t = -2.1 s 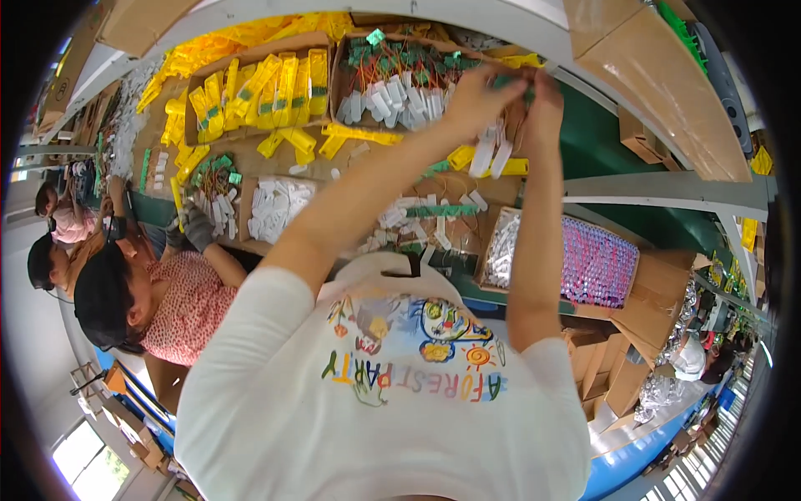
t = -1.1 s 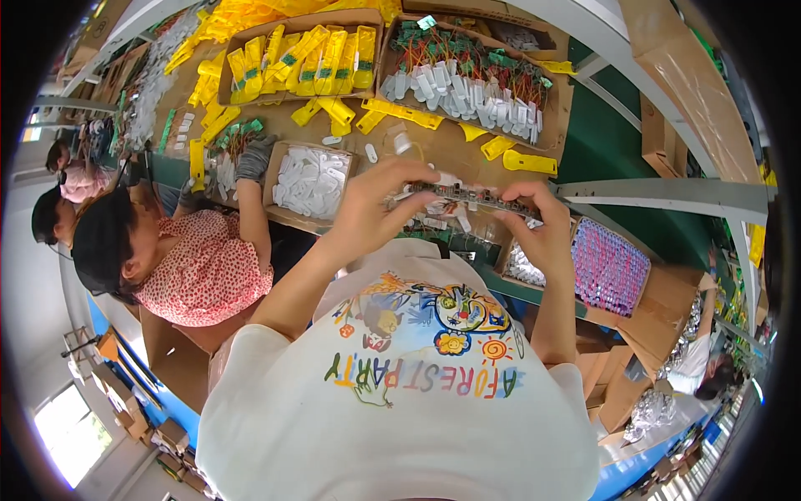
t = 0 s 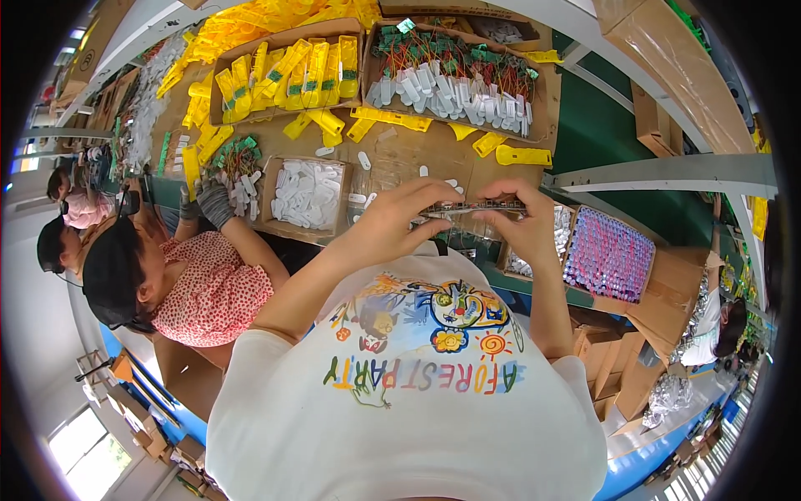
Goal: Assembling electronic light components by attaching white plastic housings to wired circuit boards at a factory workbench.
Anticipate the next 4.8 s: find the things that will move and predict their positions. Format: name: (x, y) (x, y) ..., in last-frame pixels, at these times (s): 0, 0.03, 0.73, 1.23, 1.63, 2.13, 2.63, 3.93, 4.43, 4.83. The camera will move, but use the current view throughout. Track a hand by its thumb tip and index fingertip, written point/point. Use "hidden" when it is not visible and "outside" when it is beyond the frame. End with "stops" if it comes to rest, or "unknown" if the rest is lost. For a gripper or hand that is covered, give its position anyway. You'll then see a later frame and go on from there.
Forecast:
green circuit board strip with wired white housings: (471, 208) (471, 208) (482, 203) (489, 210) (466, 186) (458, 187) (456, 182) hidden hidden hidden
green circuit board strip with wired white housings: hidden hidden hidden hidden hidden hidden hidden (511, 116) (502, 164) (468, 200)
left hand: (440, 221)/(453, 199) (442, 224)/(454, 201) (433, 211)/(436, 198) (421, 194)/(437, 180) (409, 161)/(416, 164) (426, 156)/(445, 156) (456, 174)/(463, 162) (426, 168)/(427, 157) (431, 139)/(427, 118) (427, 202)/(422, 170)
right hand: (478, 218)/(486, 196) (478, 218)/(486, 195) (487, 216)/(496, 203) (469, 193)/(457, 187) (432, 193)/(434, 178) (488, 169)/(473, 175) (488, 158)/(486, 148) (508, 130)/(516, 132) (519, 187)/(529, 173) (500, 220)/(515, 194)

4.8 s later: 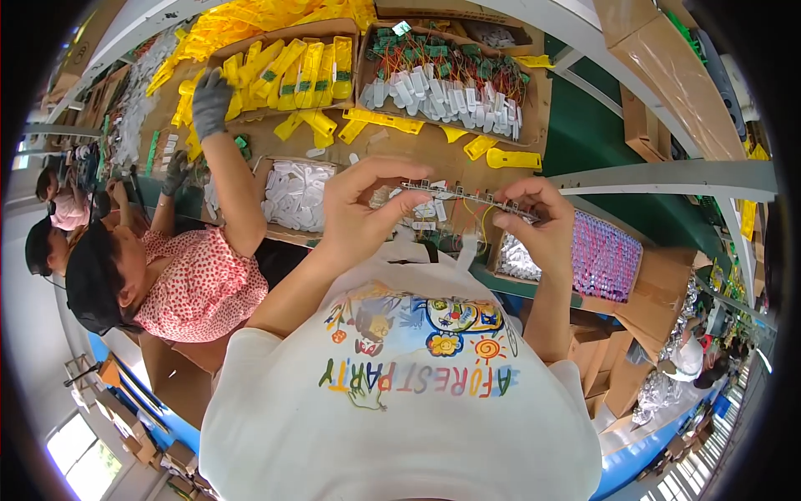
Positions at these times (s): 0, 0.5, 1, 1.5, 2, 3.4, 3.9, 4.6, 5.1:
green circuit board strip with wired white housings: (466, 198) (459, 198) (453, 199) (452, 207) (428, 186) (427, 59) hidden hidden hidden
green circuit board strip with wired white housings: hidden hidden hidden hidden hidden hidden (400, 245) (420, 201) (419, 161)
left hand: (422, 201)/(418, 168) (410, 205)/(421, 190) (430, 213)/(442, 184) (436, 205)/(450, 186) (407, 161)/(420, 161) (423, 36)/(423, 31) (354, 228)/(359, 221) (407, 213)/(406, 186) (428, 211)/(443, 177)
right hand: (494, 219)/(509, 193) (487, 218)/(501, 191) (489, 217)/(502, 199) (484, 203)/(478, 197) (446, 189)/(441, 183) (445, 12)/(440, 7) (416, 212)/(415, 204) (452, 185)/(446, 185) (449, 171)/(431, 162)

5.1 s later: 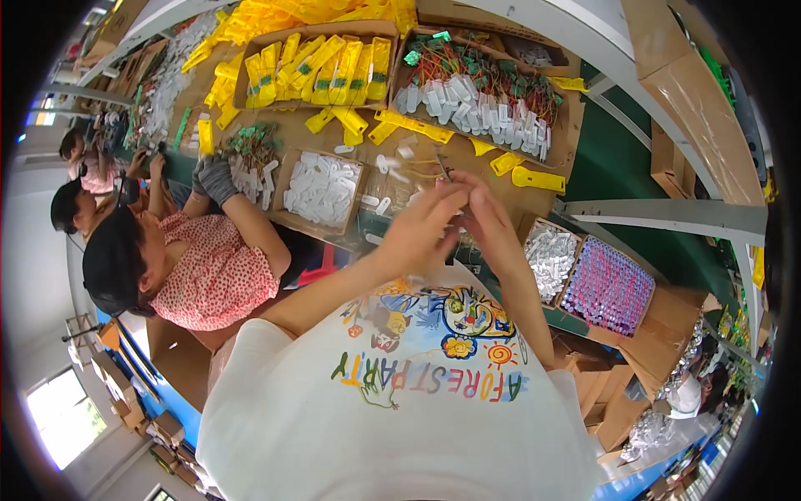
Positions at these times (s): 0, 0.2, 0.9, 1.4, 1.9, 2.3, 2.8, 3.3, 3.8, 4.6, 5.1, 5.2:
green circuit board strip with wired white housings: (446, 175) (444, 159) (447, 194) (435, 206) (459, 212) (446, 209) (451, 211) (441, 188) (453, 198) hidden hidden hidden
green circuit board strip with wired white housings: hidden hidden hidden hidden hidden hidden hidden hidden hidden (437, 246) (442, 266) (440, 265)
left hand: (449, 225)/(467, 195) (439, 233)/(466, 205) (396, 192)/(396, 165) (398, 204)/(398, 189) (424, 223)/(441, 201) (413, 215)/(423, 203) (433, 199)/(442, 191) (398, 159)/(413, 154) (453, 188)/(459, 178) (355, 66)/(351, 54) (381, 242)/(387, 235) (387, 241)/(392, 234)
right hand: (475, 189)/(458, 178) (467, 211)/(463, 179) (477, 216)/(482, 189) (476, 231)/(467, 204) (491, 224)/(507, 202) (483, 228)/(489, 207) (480, 201)/(472, 201) (481, 182)/(471, 177) (482, 164)/(474, 158) (494, 97)/(485, 92) (465, 272)/(462, 262) (466, 270)/(463, 258)

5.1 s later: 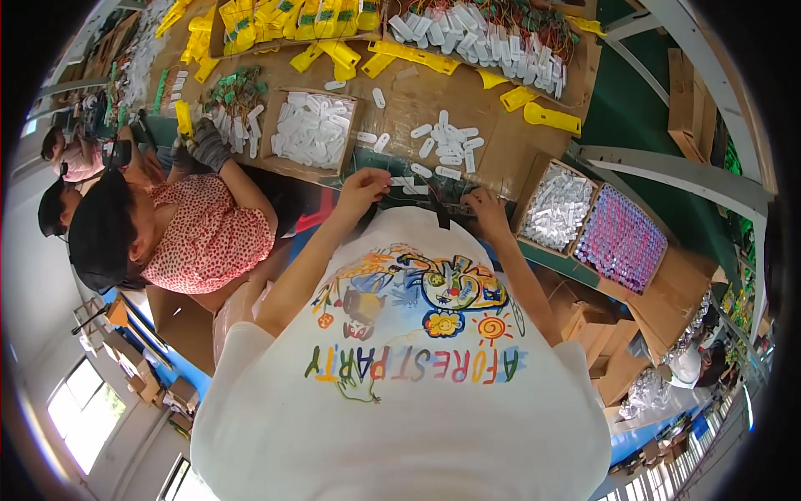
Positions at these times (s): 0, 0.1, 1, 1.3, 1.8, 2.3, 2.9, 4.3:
green circuit board strip with wired white housings: (448, 208) (447, 206) (435, 182) (450, 178) (469, 174) (471, 183) (453, 173) (458, 142)
left hand: (381, 183)/(387, 176) (388, 182)/(393, 174) (397, 173)/(388, 150) (392, 181)/(401, 160) (426, 182)/(441, 156) (431, 190)/(428, 173) (425, 161)/(445, 146) (471, 142)/(476, 131)
right hand: (473, 213)/(469, 202) (474, 211)/(471, 198) (489, 182)/(491, 164) (481, 185)/(485, 163) (500, 184)/(519, 158) (497, 188)/(509, 167) (484, 166)/(478, 152) (490, 124)/(473, 113)

